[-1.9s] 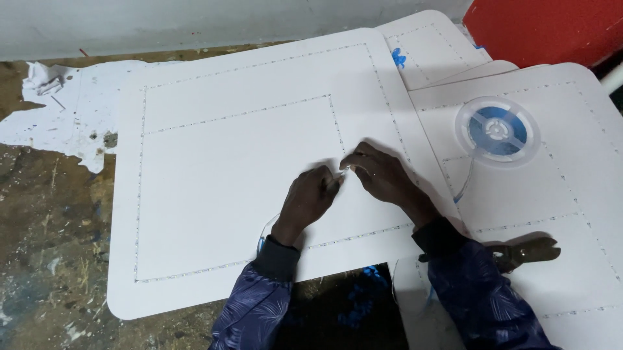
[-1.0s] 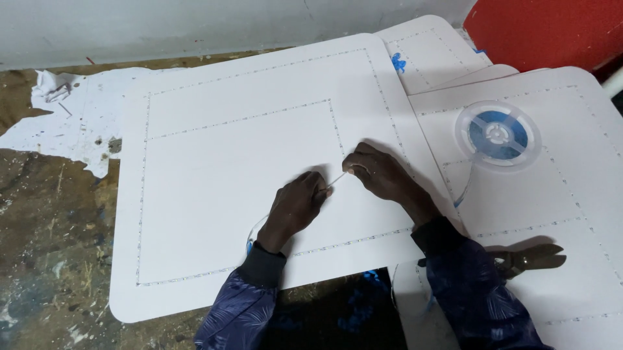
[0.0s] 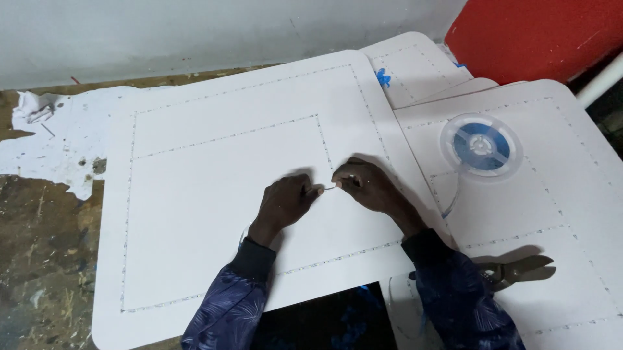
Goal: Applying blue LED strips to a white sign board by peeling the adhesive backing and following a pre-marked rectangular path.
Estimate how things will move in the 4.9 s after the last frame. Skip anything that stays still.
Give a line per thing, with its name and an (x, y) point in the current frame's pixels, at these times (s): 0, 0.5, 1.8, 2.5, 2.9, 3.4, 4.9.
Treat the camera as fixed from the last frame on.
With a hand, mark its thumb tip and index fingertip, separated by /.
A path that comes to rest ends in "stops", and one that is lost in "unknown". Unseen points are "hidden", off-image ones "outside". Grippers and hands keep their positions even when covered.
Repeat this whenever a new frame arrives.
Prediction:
white sign board: (253, 194) (253, 194) (253, 194) (253, 194) (253, 194) (257, 197) (316, 192)
LED strip with blue backing: (329, 189) (327, 184) (326, 186) (325, 188) (323, 190) (317, 194) (324, 255)
left hand: (319, 190)/(309, 197) (318, 185)/(309, 193) (318, 189)/(310, 193) (318, 189)/(311, 192) (318, 188)/(310, 190) (316, 189)/(287, 167) (333, 204)/(330, 200)
right hand: (337, 182)/(332, 180) (336, 185)/(335, 180) (340, 184)/(331, 185) (343, 186)/(332, 185) (345, 196)/(331, 189) (317, 309)/(303, 256) (356, 268)/(355, 238)

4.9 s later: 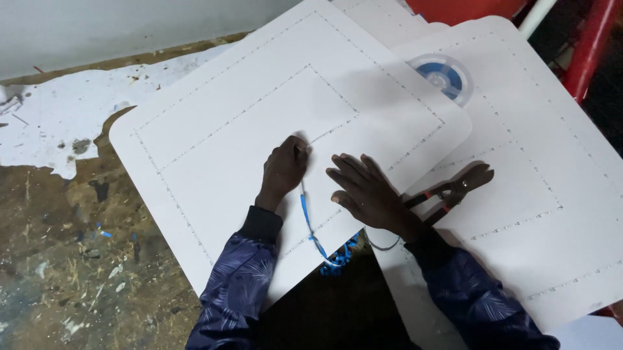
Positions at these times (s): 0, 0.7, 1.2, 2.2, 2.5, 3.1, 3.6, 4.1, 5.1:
white sign board: (290, 141) (291, 149) (291, 161) (193, 78) (196, 85) (202, 95) (205, 110) (212, 147) (194, 102)
LED strip with blue backing: (304, 194) (299, 213) (341, 205) (344, 116) (310, 157) (287, 158) (272, 162) (247, 161) (248, 109)
left hand: (307, 150)/(304, 149) (196, 241)/(166, 238) (238, 260)/(232, 241) (278, 193)/(273, 176) (284, 191)/(286, 173) (307, 184)/(312, 175) (309, 214)/(315, 201) (265, 262)/(270, 252) (225, 85)/(223, 78)
right hand: (333, 200)/(329, 174) (350, 222)/(363, 193) (352, 235)/(354, 216) (365, 158)/(368, 151) (333, 222)/(332, 195) (325, 209)/(323, 203) (322, 208)/(322, 189) (279, 189)/(275, 180) (251, 114)/(248, 110)

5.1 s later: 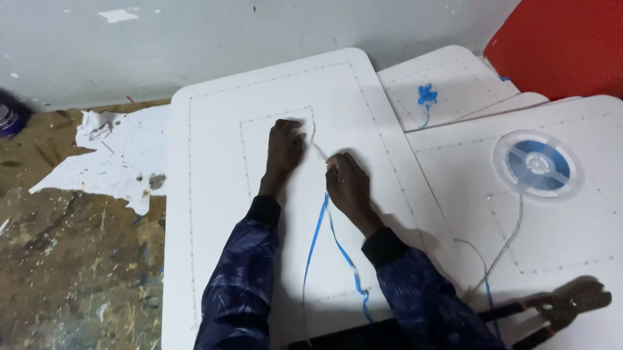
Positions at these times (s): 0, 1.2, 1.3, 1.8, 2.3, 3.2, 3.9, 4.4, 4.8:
LED strip with blue backing: (324, 160) (319, 94) (319, 95) (325, 117) (322, 123) (315, 147) (313, 151) stops
left hand: (305, 133)/(303, 126) (309, 107)/(308, 109) (308, 108)/(309, 111) (301, 107)/(307, 109) (296, 110)/(306, 112) (294, 115)/(303, 115) (299, 114)/(296, 115) (304, 111)/(308, 114) (300, 111)/(303, 119)
right hand: (331, 169)/(328, 165) (334, 82)/(321, 68) (335, 84)/(324, 69) (345, 129)/(335, 121) (342, 142)/(331, 131) (322, 177)/(316, 176) (321, 183)/(320, 187) (327, 185)/(322, 181) (325, 188)/(317, 172)

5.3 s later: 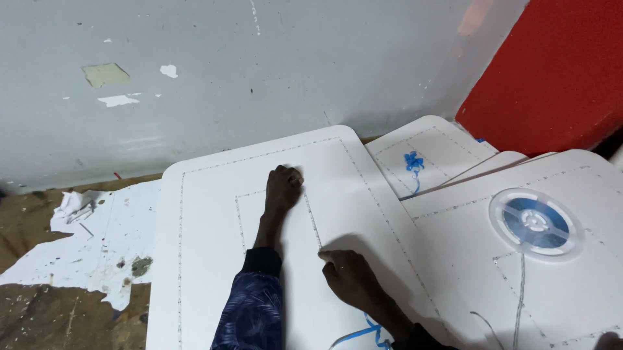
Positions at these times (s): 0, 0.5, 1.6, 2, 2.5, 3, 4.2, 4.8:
LED strip with blue backing: (315, 229) (316, 229) (324, 247) (330, 265) (348, 311) (358, 343) outside outside
left hand: (298, 181)/(302, 182) (293, 182)/(300, 183) (316, 216)/(311, 198) (321, 243)/(317, 224) (325, 242)/(317, 224) (330, 251)/(318, 228) (354, 316)/(330, 267) (364, 348)/(346, 307)
right hand: (329, 263)/(320, 253) (329, 268)/(321, 251) (329, 271)/(321, 253) (332, 279)/(327, 264) (357, 346)/(348, 321) outside outside outside

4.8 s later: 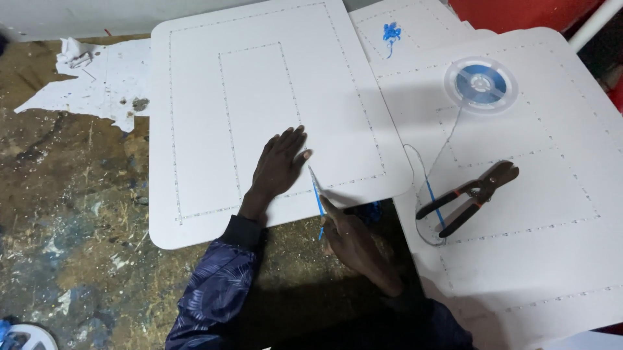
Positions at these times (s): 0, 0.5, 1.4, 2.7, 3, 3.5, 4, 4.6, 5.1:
metal snips with black and orange handles: (478, 192) (478, 192) (478, 192) (455, 152) (404, 143) (348, 138) (369, 129) (361, 151) (349, 153)
LED strip with blue backing: (315, 188) (319, 188) (333, 229) (348, 224) (348, 224) (348, 224) (348, 224) (328, 217) (319, 197)
left hand: (311, 150)/(305, 135) (314, 149)/(307, 136) (328, 179)/(310, 155) (453, 168)/(452, 160) (400, 160)/(401, 152) (344, 152)/(346, 143) (345, 156)/(337, 136) (315, 195)/(309, 193) (317, 197)/(314, 189)
right hand: (322, 225)/(319, 196) (326, 240)/(321, 208) (337, 265)/(331, 244) (470, 190)/(475, 158) (432, 174)/(430, 146) (362, 186)/(352, 153) (355, 186)/(339, 152) (356, 205)/(337, 169) (362, 202)/(334, 173)

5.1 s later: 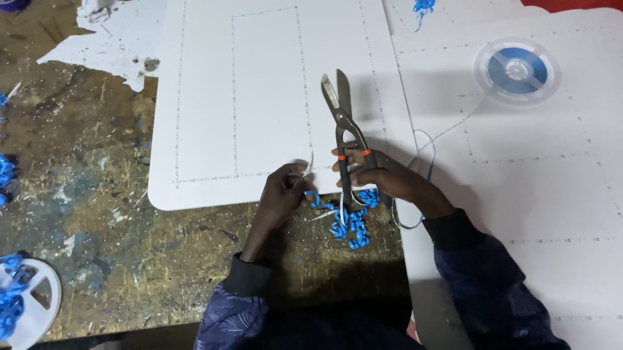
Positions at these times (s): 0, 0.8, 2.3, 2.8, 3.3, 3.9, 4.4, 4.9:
metal snips with black and orange handles: (349, 134) (363, 173) (351, 177) (350, 175) (350, 177) (358, 168) (358, 166) (392, 164)
LED strip with blue backing: (309, 177) (303, 171) (304, 175) (305, 173) (304, 173) (297, 147) (300, 155) (317, 183)
left hand: (310, 177)/(309, 169) (301, 169)/(304, 170) (303, 173)/(308, 171) (303, 174)/(307, 170) (302, 175)/(308, 172) (310, 145)/(298, 134) (313, 158)/(300, 141) (312, 177)/(316, 179)
right hand: (353, 187)/(330, 154) (377, 191)/(377, 176) (365, 196)/(364, 185) (366, 194)/(365, 186) (367, 194)/(363, 185) (368, 193)/(368, 191) (368, 190)/(370, 190) (395, 195)/(409, 154)

